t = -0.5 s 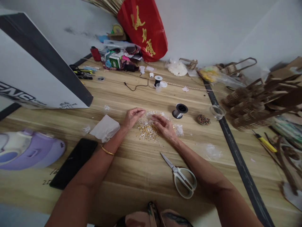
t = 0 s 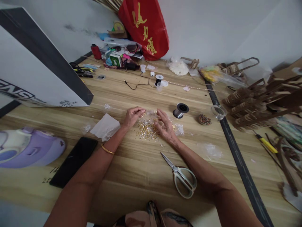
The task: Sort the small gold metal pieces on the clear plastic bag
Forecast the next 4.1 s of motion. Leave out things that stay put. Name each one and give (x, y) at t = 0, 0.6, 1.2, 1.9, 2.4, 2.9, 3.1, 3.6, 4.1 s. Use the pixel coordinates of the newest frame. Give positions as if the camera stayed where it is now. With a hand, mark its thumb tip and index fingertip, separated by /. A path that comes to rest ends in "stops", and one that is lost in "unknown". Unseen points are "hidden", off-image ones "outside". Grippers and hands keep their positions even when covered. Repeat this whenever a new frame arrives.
left hand: (146, 111)/(147, 111) (148, 112)/(149, 112) (150, 116)/(151, 112) (149, 118)/(151, 113) (150, 118)/(150, 115) (149, 116)/(150, 115) (149, 116)/(150, 115) (149, 115)/(149, 115) (151, 117)/(149, 116)
right hand: (155, 123)/(156, 110) (154, 123)/(153, 112) (160, 117)/(159, 118) (161, 116)/(160, 118) (162, 116)/(161, 117) (162, 115)/(162, 117) (162, 115)/(162, 117) (161, 116)/(161, 118) (158, 117)/(159, 120)

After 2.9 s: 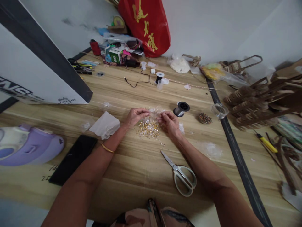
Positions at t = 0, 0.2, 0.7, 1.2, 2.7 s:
right hand: (163, 113)/(162, 115) (162, 113)/(162, 115) (161, 114)/(161, 116) (159, 116)/(159, 118) (156, 119)/(156, 121)

